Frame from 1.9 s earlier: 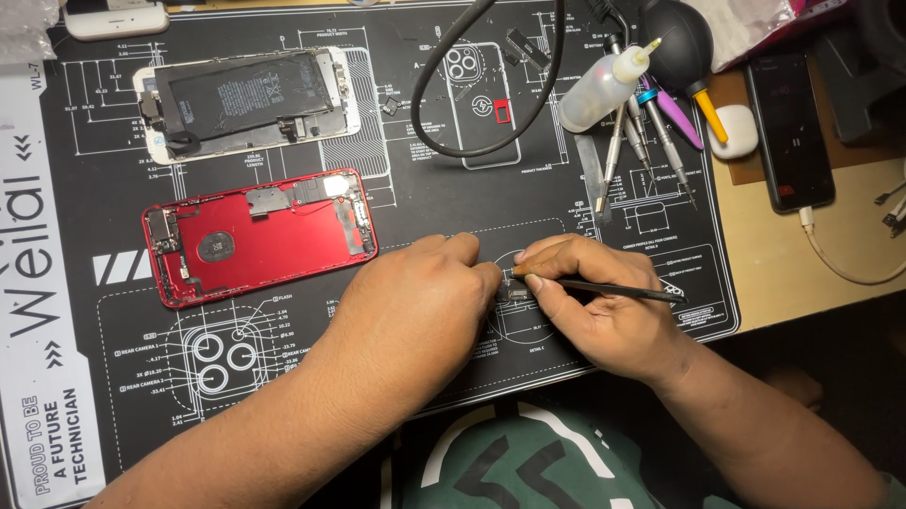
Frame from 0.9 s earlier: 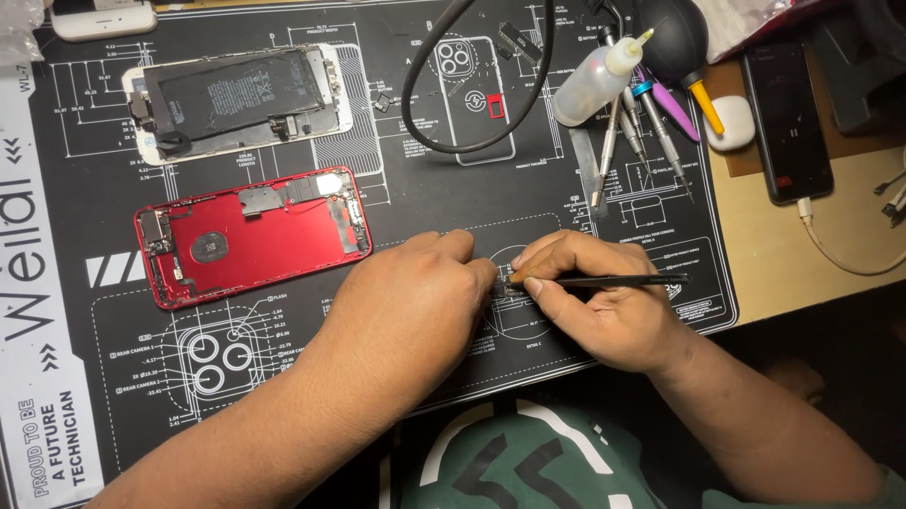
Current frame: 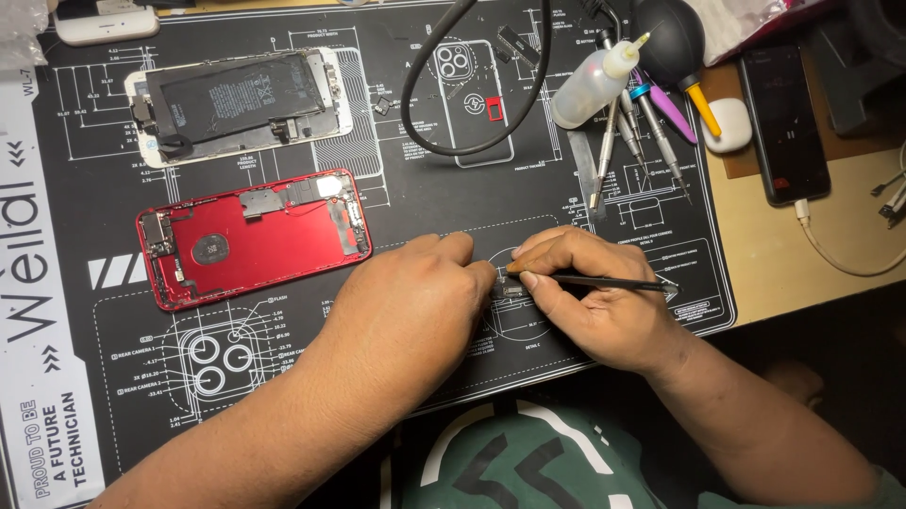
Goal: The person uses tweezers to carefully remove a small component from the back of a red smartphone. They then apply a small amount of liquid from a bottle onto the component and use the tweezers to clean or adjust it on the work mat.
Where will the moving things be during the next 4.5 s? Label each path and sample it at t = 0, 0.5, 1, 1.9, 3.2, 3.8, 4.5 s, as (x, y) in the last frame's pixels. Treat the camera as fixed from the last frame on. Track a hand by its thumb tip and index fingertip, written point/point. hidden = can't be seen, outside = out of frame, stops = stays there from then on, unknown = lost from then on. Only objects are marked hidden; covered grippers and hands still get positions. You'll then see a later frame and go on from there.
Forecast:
black metal tweezers: (592, 281) (594, 282) (596, 280) (594, 280) (604, 273) (671, 263) (588, 321)
phone logic board: (503, 284) (503, 285) (503, 285) (504, 283) (506, 279) (507, 223) (503, 233)
left hand: (457, 295)/(459, 305) (456, 295)/(460, 305) (460, 295)/(460, 302) (460, 294)/(459, 303) (460, 287)/(460, 294) (484, 254)/(473, 248) (476, 245)/(454, 251)
right hand: (529, 273)/(525, 275) (532, 279)/(532, 284) (533, 280)/(532, 285) (529, 275)/(524, 275) (537, 264)/(533, 262) (611, 238)/(614, 233) (559, 298)/(552, 275)

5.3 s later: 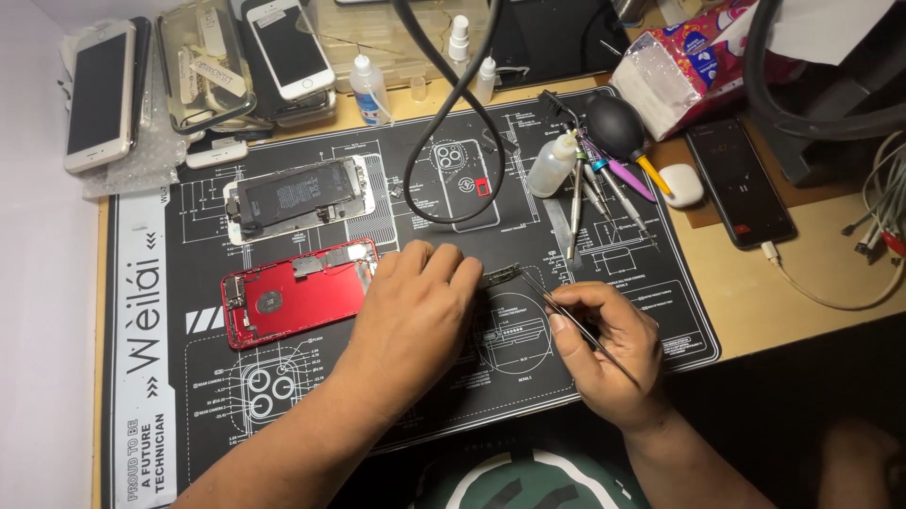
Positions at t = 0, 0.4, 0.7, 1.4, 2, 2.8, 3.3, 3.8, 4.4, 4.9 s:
black metal tweezers: (585, 334) (588, 336) (598, 328) (605, 325) (590, 327) (585, 337) (571, 341) (581, 340) (574, 353) (588, 340)
phone logic board: (493, 279) (473, 260) (471, 270) (499, 271) (503, 300) (490, 281) (501, 295) (502, 296) (504, 309) (507, 324)
left hand: (447, 292)/(458, 294) (497, 342)/(514, 318) (515, 355)/(519, 350) (502, 298)/(479, 290) (479, 308)/(475, 296) (497, 309)/(475, 277) (483, 305)/(468, 294) (462, 297)/(466, 312) (482, 322)/(462, 319) (471, 313)/(484, 305)
right hand: (558, 319)/(556, 300) (562, 318)/(558, 300) (567, 309)/(566, 291) (575, 305)/(574, 287) (566, 310)/(553, 294) (557, 324)/(552, 305) (542, 328)/(536, 307) (556, 327)/(552, 311) (543, 337)/(541, 328) (546, 328)/(541, 317)

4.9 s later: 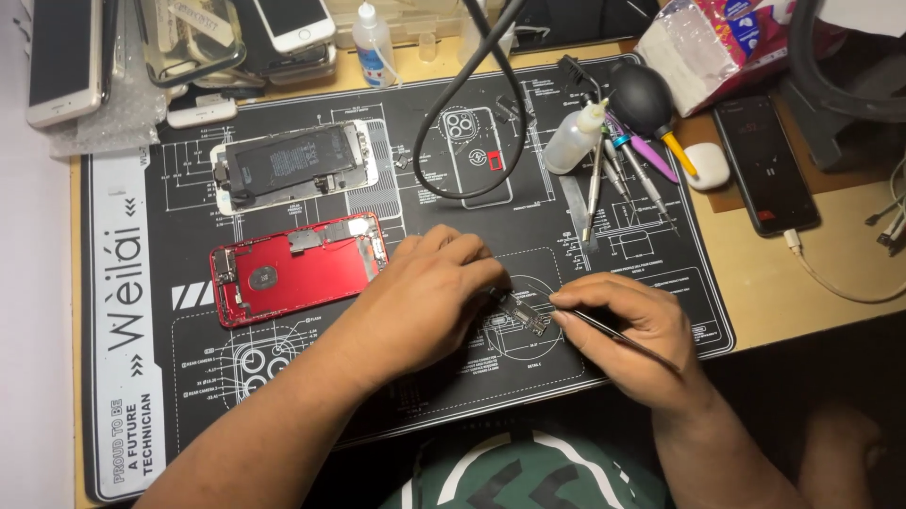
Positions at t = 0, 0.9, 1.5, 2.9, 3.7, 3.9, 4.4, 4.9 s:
black metal tweezers: (606, 329) (595, 336) (592, 340) (591, 341) (592, 337) (591, 337) (602, 325) (601, 328)
left hand: (481, 297)/(495, 289) (480, 298)/(494, 288) (481, 296)/(497, 288) (480, 297)/(492, 287) (479, 298)/(491, 292) (479, 298)/(491, 289) (441, 334)/(450, 273) (451, 321)/(436, 292)
right hand: (561, 315)/(557, 304) (553, 323)/(543, 321) (555, 325)/(538, 319) (553, 323)/(541, 321) (555, 317)/(542, 315) (554, 320)/(540, 318) (557, 309)/(551, 301) (559, 310)/(552, 302)

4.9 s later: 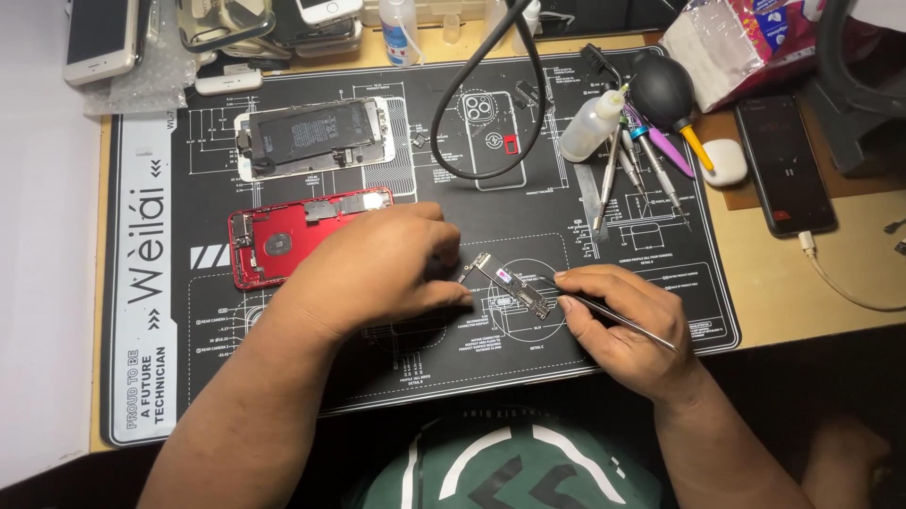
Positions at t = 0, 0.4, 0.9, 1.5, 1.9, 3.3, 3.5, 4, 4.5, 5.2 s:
black metal tweezers: (606, 311) (562, 309) (588, 310) (591, 317) (588, 319) (569, 344) stops
phone logic board: (511, 283) (505, 279) (525, 296) (531, 302) (526, 304) (516, 271) stops
left hand: (458, 298)/(444, 269) (454, 301)/(446, 269) (514, 281)/(503, 283) (521, 284)/(517, 288) (519, 285)/(528, 279) (498, 283)/(497, 270) (493, 282)/(500, 273) stops
right hand: (565, 292)/(559, 284) (525, 299)/(539, 316) (532, 325)/(577, 319) (534, 334)/(581, 331) (533, 339)/(578, 334) (548, 333)/(550, 319) (550, 328)/(549, 316) (554, 330)/(558, 316) (544, 328)/(543, 315) (552, 325)/(550, 315)

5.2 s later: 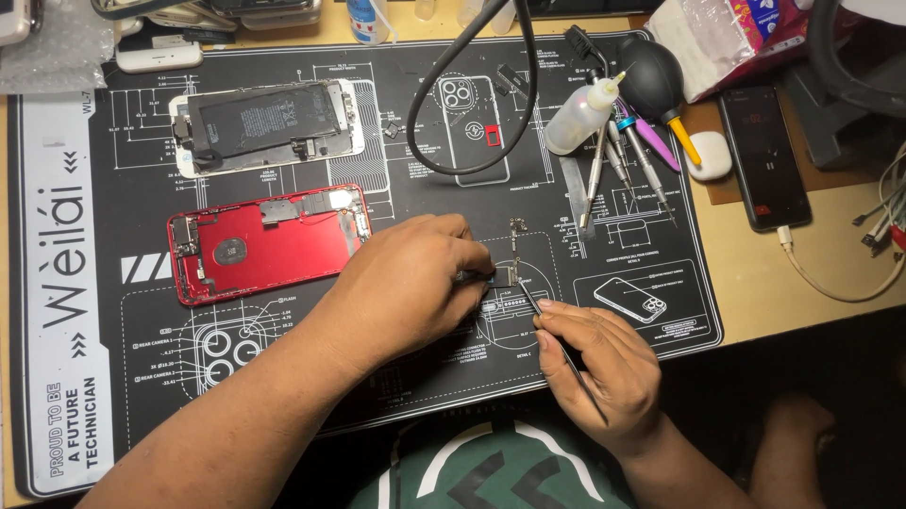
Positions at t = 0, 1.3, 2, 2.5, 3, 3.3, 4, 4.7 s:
black metal tweezers: (562, 352) (594, 349) (566, 271) stops
phone logic board: (501, 276) (495, 258) (492, 254) (493, 256) (493, 256) (489, 264) stops
small needle-tip dropper bottle: (507, 1) (507, 1) (507, 1) outside outside (634, 230) (554, 278) (555, 274)
left hand: (479, 285)/(488, 277) (475, 273)/(460, 269) (473, 267)/(463, 256) (475, 272)/(463, 255) (474, 271)/(462, 254) (463, 273)/(467, 255) stops
right hand: (544, 333)/(540, 322) (561, 331)/(570, 316) (648, 174)/(639, 198) (528, 18)/outside outside (618, 237)/(617, 207) (546, 287)/(539, 267) (546, 284)/(537, 263)

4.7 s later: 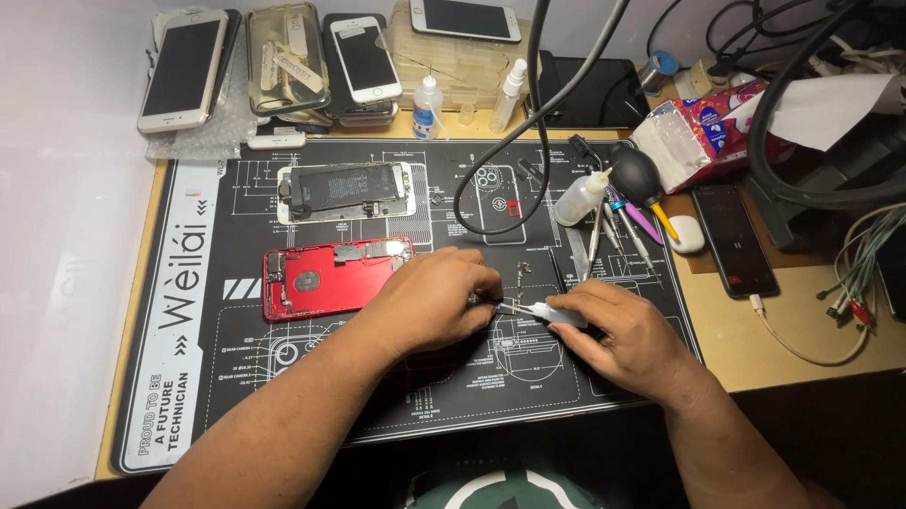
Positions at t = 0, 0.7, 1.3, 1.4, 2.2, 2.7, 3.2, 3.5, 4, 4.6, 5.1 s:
black metal tweezers: (562, 290) (562, 290) (562, 290) (562, 290) (562, 290) (562, 290) (562, 290) (562, 290) (562, 290) (569, 297) (582, 358)
small needle-tip dropper bottle: (562, 315) (692, 197) (552, 105) (535, 109) (551, 139) (554, 142) (539, 112) (523, 115) stops
right hand: (555, 324)/(548, 306) (688, 223)/(700, 164) (544, 114)/(557, 87) (535, 123)/(540, 101) (632, 112)/(642, 90) (550, 157)/(558, 135) (533, 122)/(539, 108) (527, 130)/(530, 102) (635, 178)/(648, 198) (563, 298)/(576, 304) (574, 367)/(572, 335)

